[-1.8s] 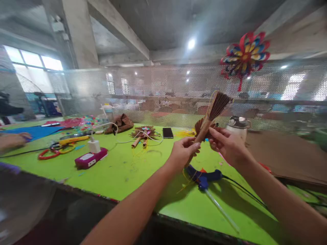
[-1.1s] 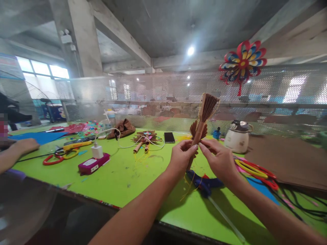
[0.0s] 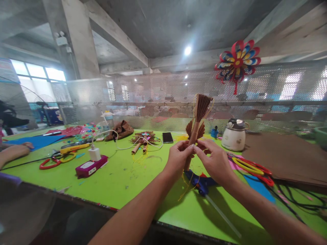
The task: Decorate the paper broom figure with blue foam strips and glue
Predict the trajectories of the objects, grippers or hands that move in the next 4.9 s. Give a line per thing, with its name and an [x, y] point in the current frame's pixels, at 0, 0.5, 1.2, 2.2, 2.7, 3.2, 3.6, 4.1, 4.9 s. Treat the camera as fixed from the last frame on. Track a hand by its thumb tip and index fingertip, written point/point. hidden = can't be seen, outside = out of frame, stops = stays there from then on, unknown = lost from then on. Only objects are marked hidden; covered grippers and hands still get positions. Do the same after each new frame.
brown paper broom figure: [195, 132] [195, 132] [194, 132] [192, 131] [194, 132] [195, 132] [195, 133] [188, 133] [181, 129]
left hand: [196, 146]/[195, 144] [195, 146]/[196, 144] [197, 147]/[196, 145] [194, 145]/[191, 142] [196, 146]/[194, 144] [196, 147]/[196, 145] [196, 147]/[196, 146] [191, 143]/[189, 143] [184, 140]/[182, 140]
right hand: [195, 148]/[193, 143] [195, 148]/[193, 143] [195, 151]/[192, 143] [196, 146]/[192, 142] [199, 145]/[196, 143] [199, 143]/[199, 144] [201, 144]/[202, 144] [201, 143]/[202, 142] [211, 133]/[215, 144]

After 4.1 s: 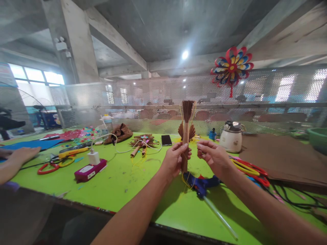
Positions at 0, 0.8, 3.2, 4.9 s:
brown paper broom figure: [186, 135] [179, 132] [165, 152] [165, 151]
yellow-handled scissors: [242, 167] [242, 167] [237, 163] [212, 160]
left hand: [188, 145]/[187, 145] [182, 142]/[180, 142] [165, 154]/[161, 157] [167, 154]/[159, 157]
right hand: [198, 145]/[200, 145] [208, 136]/[212, 146] [236, 157]/[235, 156] unknown

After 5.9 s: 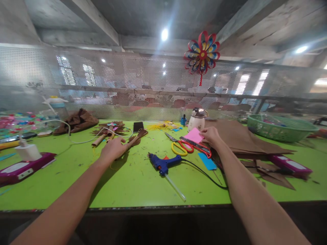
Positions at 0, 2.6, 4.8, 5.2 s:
pink square sheet: hidden [133, 138] [124, 140] [127, 139]
red-handled scissors: [198, 147] [198, 138] [194, 132] [195, 135]
left hand: [135, 142]/[126, 146] [140, 133]/[141, 134] stops

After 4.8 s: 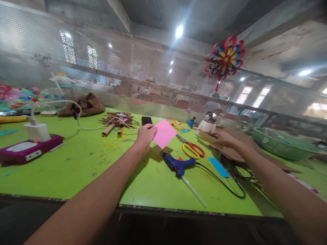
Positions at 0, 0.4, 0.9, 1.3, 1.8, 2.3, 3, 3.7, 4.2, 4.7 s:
pink square sheet: [164, 134] [165, 134] [166, 135] [167, 136] [174, 142] [180, 147] [176, 141] [173, 131] [175, 132] [176, 133]
red-handled scissors: [214, 136] [214, 139] [199, 144] [203, 148] stops
large brown paper sheet: [248, 146] [248, 146] [248, 146] [248, 146] [248, 146] [248, 146] [248, 146] [247, 143] [244, 141] [240, 139]
left hand: [159, 130]/[159, 130] [159, 130]/[159, 129] [161, 130]/[160, 130] [163, 131]/[161, 130] [173, 136]/[171, 136] [175, 145]/[174, 144] [168, 132]/[163, 138] [163, 130]/[160, 133] [165, 130]/[162, 133] [165, 131]/[163, 133]
right hand: [211, 143]/[208, 134] [208, 140]/[209, 140] [201, 145]/[202, 143] [202, 141]/[201, 139] [181, 139]/[180, 143] [188, 137]/[188, 146] [187, 138]/[184, 140] [218, 146]/[218, 144] unknown

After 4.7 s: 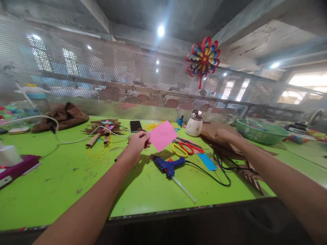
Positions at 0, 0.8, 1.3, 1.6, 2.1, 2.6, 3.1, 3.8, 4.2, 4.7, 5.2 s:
pink square sheet: [162, 136] [160, 133] [163, 135] [164, 137] [172, 135] [173, 139] [171, 138] [163, 139] [163, 140] [160, 137] [157, 134]
large brown paper sheet: [223, 133] [236, 130] stops
left hand: [152, 135]/[150, 138] [147, 134]/[145, 137] [149, 134]/[146, 138] [150, 136]/[148, 138] [157, 136]/[155, 140] [160, 138]/[158, 142] [166, 142]/[167, 140] [159, 143]/[158, 140] [159, 143]/[159, 141] [154, 139]/[155, 136] [149, 138]/[149, 134]
right hand: [210, 136]/[210, 134] [200, 127]/[201, 133] [200, 134]/[201, 133] [199, 135]/[199, 135] [185, 139]/[182, 140] [184, 132]/[179, 132] [177, 136]/[178, 139] [189, 143]/[190, 145] [187, 142]/[187, 144] [191, 139]/[191, 141] [194, 147]/[193, 144]

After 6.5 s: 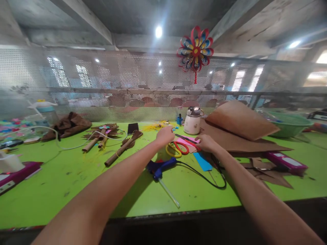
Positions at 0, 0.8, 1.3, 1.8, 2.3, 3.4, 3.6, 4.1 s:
brown paper broom figure: [124, 148] [124, 148] [124, 148] [121, 150] [123, 146] [119, 121] [121, 122] [136, 126]
pink square sheet: [186, 144] [164, 154] [164, 154] [164, 154] [164, 154] [164, 154] [164, 154] hidden
blue hot glue gun: [158, 167] [158, 167] [158, 167] [158, 167] [158, 167] [166, 138] [170, 124] [165, 129]
red-handled scissors: [186, 143] [165, 155] stops
blue foam strip: [202, 161] [200, 164] [197, 160] [196, 160] [201, 168] [201, 168] [201, 168] hidden
left hand: [173, 136]/[174, 135] [109, 126]/[113, 124] unknown
right hand: [198, 145]/[196, 140] [202, 161]/[199, 154] [202, 163]/[198, 157] [199, 160]/[198, 158] [182, 150]/[184, 153] [168, 148]/[161, 144] [168, 126]/[164, 128] [163, 133]/[159, 141]

